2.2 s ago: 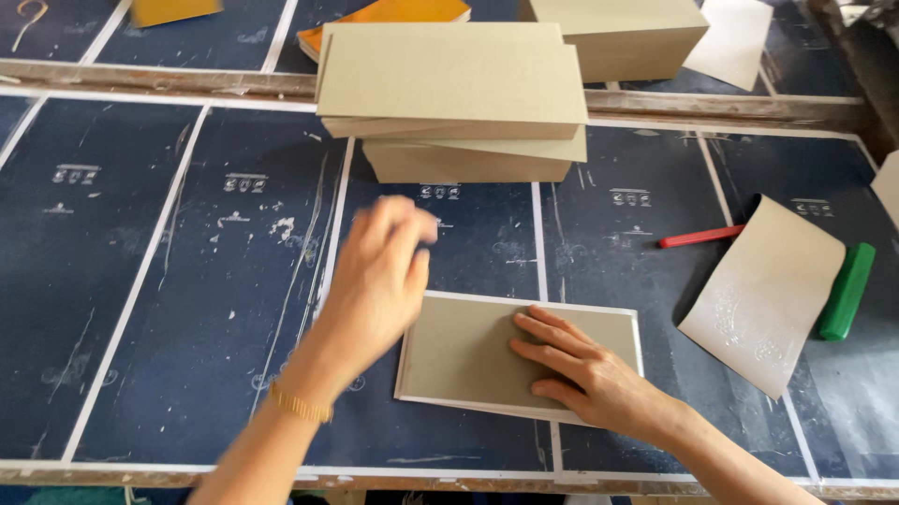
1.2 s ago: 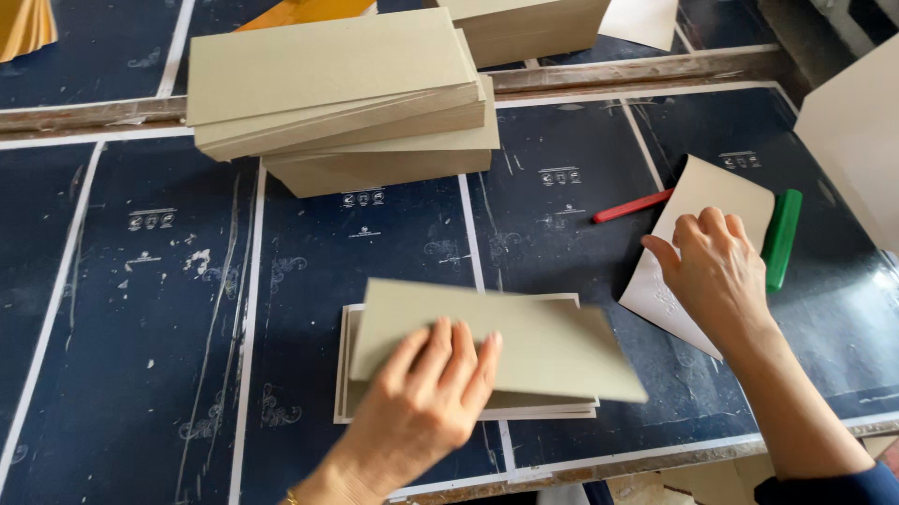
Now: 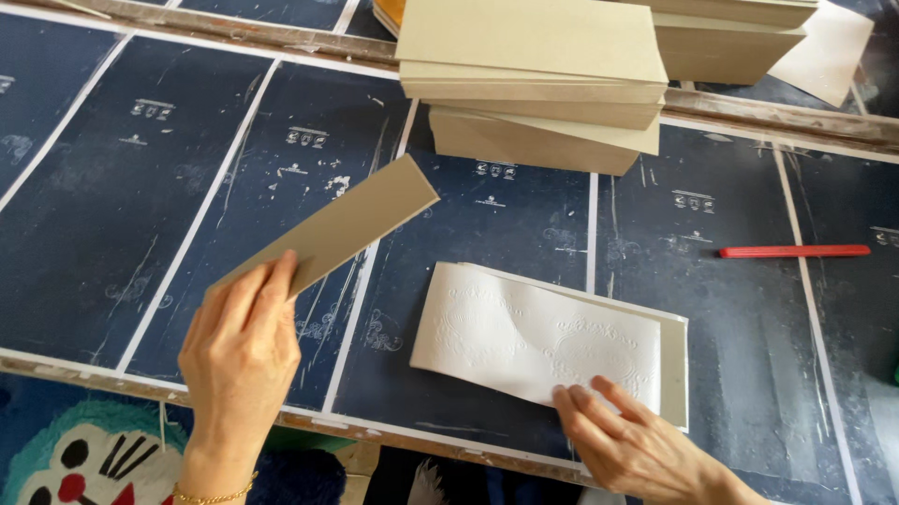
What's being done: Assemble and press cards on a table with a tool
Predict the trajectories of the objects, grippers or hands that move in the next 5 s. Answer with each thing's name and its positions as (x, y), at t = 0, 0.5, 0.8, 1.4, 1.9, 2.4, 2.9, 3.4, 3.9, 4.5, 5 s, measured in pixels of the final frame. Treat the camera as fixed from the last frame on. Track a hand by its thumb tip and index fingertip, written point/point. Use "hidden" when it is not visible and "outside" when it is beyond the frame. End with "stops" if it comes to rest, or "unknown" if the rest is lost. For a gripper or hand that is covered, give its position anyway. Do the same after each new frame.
white embossed sheet: (537, 339) (561, 339) hidden hidden hidden hidden hidden hidden hidden hidden hidden
grey cardboard panel: (326, 231) (462, 269) (575, 315) (566, 329) (561, 334) (566, 335) stops
left hand: (284, 289)/(289, 257) (409, 299)/(434, 270) (546, 365)/(578, 326) (457, 333)/(448, 288) (442, 329)/(451, 297) (449, 328)/(457, 293) (450, 326)/(461, 295) (448, 327)/(461, 294) (446, 332)/(462, 295) (453, 345)/(487, 311) (510, 351)/(508, 322)
right hand: (580, 426)/(560, 397) (611, 408)/(614, 395) (722, 367)/(695, 352) (685, 389)/(685, 359) (679, 392)/(678, 359) (691, 393)/(688, 362) (696, 396)/(690, 365) (685, 393)/(678, 365) (682, 392)/(677, 366) (701, 398)/(678, 354) (598, 340)/(561, 319)

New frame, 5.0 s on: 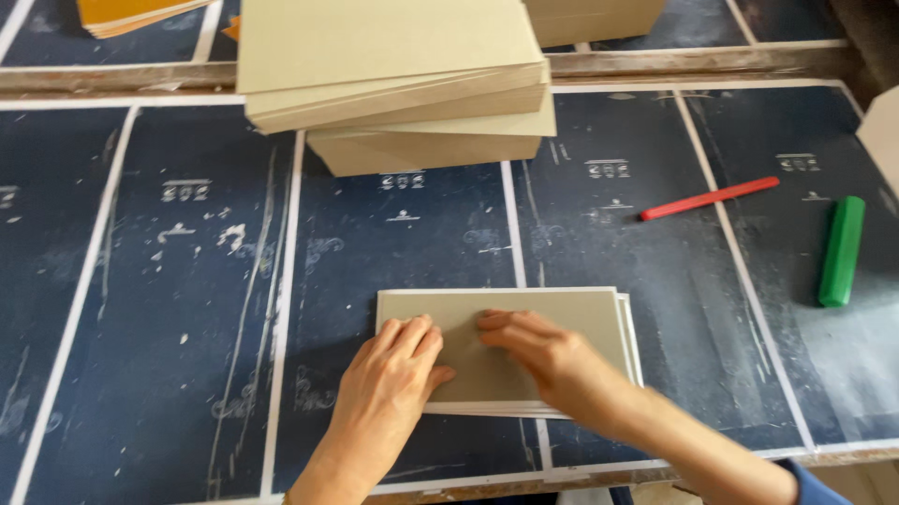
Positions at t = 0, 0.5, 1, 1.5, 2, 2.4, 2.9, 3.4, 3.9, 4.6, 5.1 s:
red plastic stick: (709, 198) (654, 236) (581, 316) (632, 300) (252, 316) (130, 345) stops
green plastic pressing tool: (841, 251) (841, 251) (841, 251) (841, 251) (841, 251) (763, 260) (501, 322) (485, 357) (707, 383) (756, 399) (724, 390)
small stack of assembled cards: (506, 356) (529, 385) (528, 382) (528, 382) (528, 382) (528, 382) (528, 382) (528, 382) (543, 379) (554, 387) (561, 331)
grey cardboard panel: (501, 346) (527, 378) (526, 375) (526, 375) (526, 375) (526, 375) (526, 375) (526, 375) (540, 375) (555, 389) (559, 346)
left hand: (447, 375)/(437, 347) (463, 380)/(457, 316) (437, 422)/(436, 371) (457, 406)/(452, 377) (271, 334)/(251, 297) (423, 418)/(414, 348) (430, 424)/(394, 345) (429, 422)/(391, 351) (406, 400)/(372, 341) (439, 397)/(418, 366) (443, 382)/(419, 297)
right hand: (531, 343)/(489, 332) (655, 256)/(665, 253) (574, 344)/(567, 309) (624, 306)/(626, 294) (764, 248)/(808, 233) (733, 254)/(746, 227) (515, 351)/(512, 316) (514, 372)/(504, 347) (683, 342)/(672, 311) (690, 361)/(701, 353) (666, 365)/(698, 358)

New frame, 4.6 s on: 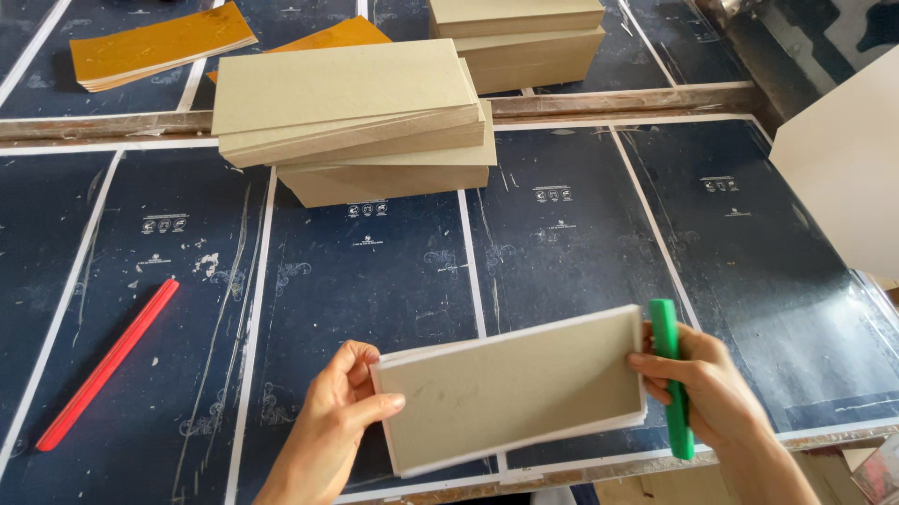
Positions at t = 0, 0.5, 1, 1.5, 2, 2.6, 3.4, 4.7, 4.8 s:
green plastic pressing tool: (671, 379) (637, 373) (631, 389) (635, 389) (641, 392) (647, 395) (558, 297) (636, 265) (634, 263)
small stack of assembled cards: (511, 390) (513, 337) (517, 331) (521, 346) (522, 344) (517, 345) (504, 361) stops
grey cardboard panel: (511, 391) (511, 350) (515, 341) (520, 358) (521, 356) (514, 356) (503, 359) stops
left hand: (400, 400)/(381, 372) (400, 382)/(379, 306) (390, 372)/(379, 328) (383, 376)/(365, 365) (400, 367)/(356, 364) (385, 376)/(389, 361) (395, 389)/(397, 346) (363, 153)/(357, 94) (348, 136)/(347, 103)
right hand: (636, 361)/(646, 353) (614, 366)/(642, 357) (620, 358)/(626, 345) (621, 360)/(627, 358) (622, 360)/(631, 360) (620, 362)/(635, 364) (566, 320)/(558, 286) (629, 271)/(647, 242) (626, 271)/(641, 252)

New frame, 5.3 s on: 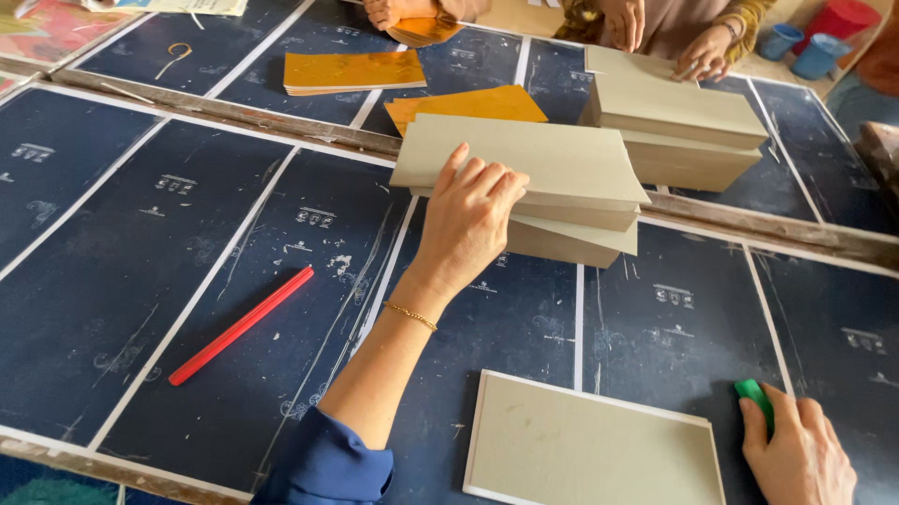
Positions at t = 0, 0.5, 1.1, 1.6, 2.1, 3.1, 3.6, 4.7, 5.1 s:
green plastic pressing tool: (757, 401) (758, 406) (756, 409) (772, 429) (789, 449) stops
grey cardboard panel: (517, 159) (584, 274) (556, 319) (507, 307) (481, 294) (453, 292) stops
grey cardboard panel: hidden hidden (533, 315) (499, 272) (478, 279) stops
white embossed sheet: hidden hidden (790, 211) (790, 211) (769, 199) (767, 190) (774, 198) (612, 504) outside
left hand: (514, 185)/(518, 190) (619, 236)/(579, 241) (548, 312)/(556, 331) (491, 316)/(522, 309) (498, 350)/(487, 312) (573, 473)/(572, 421) (570, 461)/(574, 428) (474, 409)/(465, 368) (478, 439)/(469, 379)
right hand: (744, 403)/(764, 384) (746, 406)/(761, 391) (753, 414)/(762, 394) (756, 376)/(759, 370) (751, 253)/(745, 257) (714, 220)/(751, 218) (750, 257)/(772, 254) outside outside

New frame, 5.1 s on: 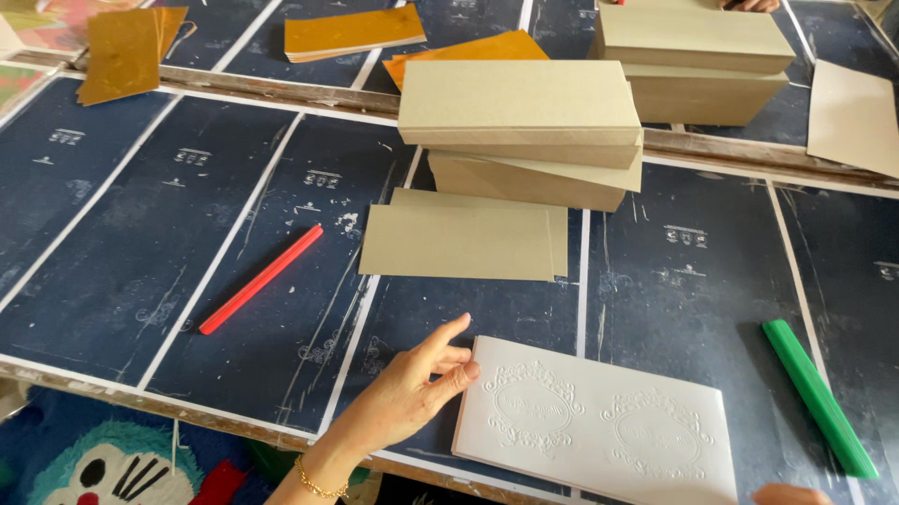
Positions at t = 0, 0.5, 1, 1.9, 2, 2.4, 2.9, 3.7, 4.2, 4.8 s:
grey cardboard panel: (457, 241) (457, 241) (458, 250) (630, 365) (616, 380) (581, 400) (591, 403) (585, 404) stops
left hand: (475, 368)/(470, 318) (458, 328)/(457, 291) (412, 298)/(411, 210) (489, 374)/(484, 332) (480, 392)/(473, 358) (466, 406)/(463, 356) (463, 397)/(474, 359) (465, 397)/(475, 357) (456, 402)/(469, 360) (452, 402)/(468, 362)
right hand: (759, 476)/(758, 455) (737, 417)/(747, 395) unknown

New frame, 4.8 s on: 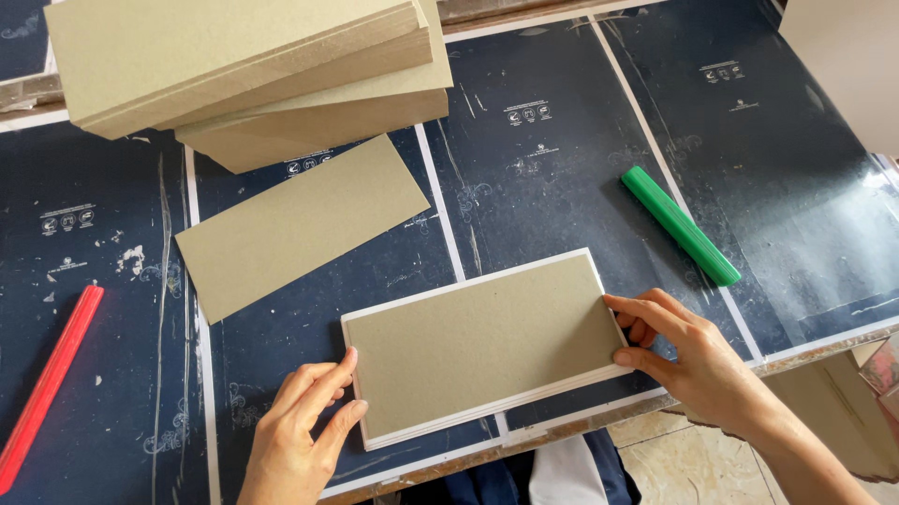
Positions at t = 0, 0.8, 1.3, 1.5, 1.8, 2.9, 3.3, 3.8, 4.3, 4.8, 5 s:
green plastic pressing tool: (680, 226) (395, 365) (449, 304) (438, 310) (604, 202) (710, 125) (709, 130) (777, 137) (599, 234) (582, 248) (621, 228)
white embossed sheet: (617, 54) (617, 54) (617, 54) (617, 54) (617, 54) (610, 73) (589, 93) (637, 97) (507, 329) (497, 325) (499, 327)
left hand: (358, 404)/(357, 354) (383, 421)/(376, 359) (385, 419)/(377, 359) (382, 416)/(361, 339) (382, 408)/(360, 342) (379, 409)/(353, 341) (386, 408)/(353, 336) (343, 419)/(310, 343) (283, 388)/(273, 342) (274, 302)/(260, 270) (265, 260)/(168, 233)
right hand: (619, 353)/(603, 300) (443, 390)/(414, 340) (498, 345)/(472, 289) (469, 349)/(451, 296) (614, 222)/(608, 183) (677, 139)/(698, 126) (669, 148)/(687, 125) (772, 160)/(777, 145) (608, 258)/(584, 235) (584, 261)/(590, 248) (611, 249)/(617, 245)

